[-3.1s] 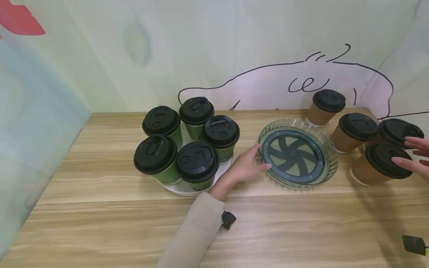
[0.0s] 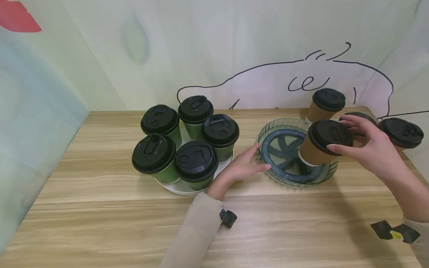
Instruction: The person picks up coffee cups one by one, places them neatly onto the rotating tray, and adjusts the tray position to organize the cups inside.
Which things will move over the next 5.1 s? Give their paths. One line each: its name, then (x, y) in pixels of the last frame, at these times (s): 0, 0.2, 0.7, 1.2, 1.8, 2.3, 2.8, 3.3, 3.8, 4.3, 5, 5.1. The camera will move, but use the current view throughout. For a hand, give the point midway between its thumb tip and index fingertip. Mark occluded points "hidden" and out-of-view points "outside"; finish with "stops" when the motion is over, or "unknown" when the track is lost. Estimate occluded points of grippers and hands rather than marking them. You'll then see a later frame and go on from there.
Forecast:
brown coffee cup with black lid: (324, 143) (311, 143) (289, 145) (281, 145) (280, 144) (279, 140) (278, 138) (278, 136) (278, 133) (279, 130) (281, 128) (282, 126)
brown coffee cup with black lid: (357, 122) (357, 122) (357, 122) (357, 122) (357, 122) (357, 122) (357, 122) (357, 122) (352, 132) stops
right hand: (325, 131) (311, 132) (288, 134) (277, 134) (292, 130) (320, 121) (343, 112) (348, 114) (348, 119) stops

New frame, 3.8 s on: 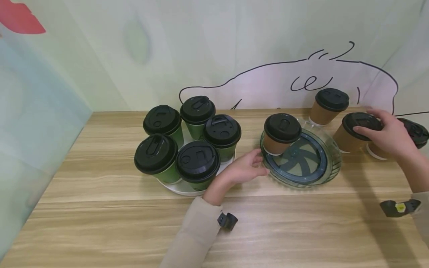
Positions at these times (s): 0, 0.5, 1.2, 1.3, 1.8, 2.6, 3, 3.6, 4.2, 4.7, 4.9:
brown coffee cup with black lid: (356, 132) (356, 133) (357, 134) (357, 135) (357, 133) (355, 132) (333, 142) (305, 153) (292, 154) (289, 157) (289, 157)
right hand: (352, 119) (352, 118) (352, 119) (353, 120) (356, 118) (353, 114) (330, 126) (303, 140) (289, 145) (286, 147) (285, 147)

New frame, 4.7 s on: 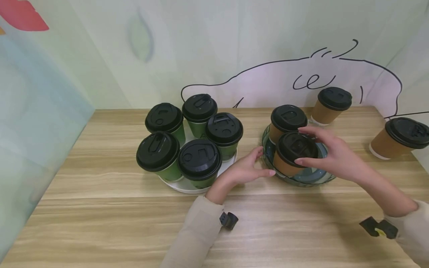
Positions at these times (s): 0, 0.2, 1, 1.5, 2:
brown coffee cup with black lid: (287, 124) (287, 124) (291, 120) (296, 118) (299, 118)
brown coffee cup with black lid: (294, 153) (293, 154) (288, 149) (283, 143) (282, 141)
right hand: (288, 146) (287, 146) (313, 132) (341, 120) (375, 116)

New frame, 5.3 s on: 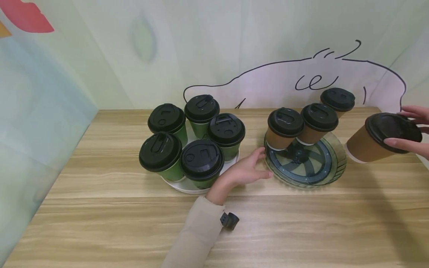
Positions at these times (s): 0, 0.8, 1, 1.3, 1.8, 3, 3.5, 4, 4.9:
brown coffee cup with black lid: (382, 138) (333, 148) (322, 151) (311, 155) (304, 158) (297, 157) (298, 157) (297, 156) (292, 153)
right hand: (383, 120) (330, 137) (319, 142) (306, 148) (297, 151) (289, 152) (311, 127) (337, 111) (340, 101)

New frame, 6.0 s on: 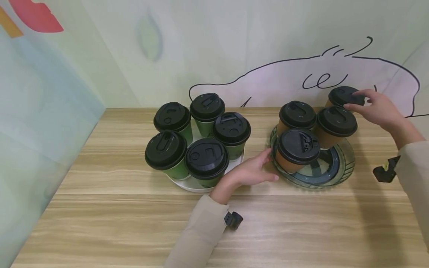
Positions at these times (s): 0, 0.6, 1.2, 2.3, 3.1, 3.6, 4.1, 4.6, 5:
brown coffee cup with black lid: (296, 119) (296, 119) (296, 119) (296, 119) (303, 115) stops
brown coffee cup with black lid: (296, 150) (296, 150) (296, 150) (296, 150) (291, 143) stops
brown coffee cup with black lid: (345, 100) (347, 100) (351, 102) (363, 111) hidden hidden hidden (358, 158) (347, 157)
right hand: (340, 99) (341, 102) (345, 105) (362, 103) unknown

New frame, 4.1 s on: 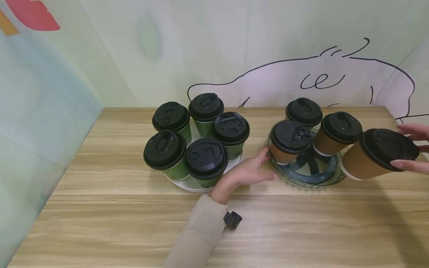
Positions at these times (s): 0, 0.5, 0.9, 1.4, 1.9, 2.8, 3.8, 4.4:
brown coffee cup with black lid: hidden (355, 157) (345, 156) (333, 159) (330, 160) stops

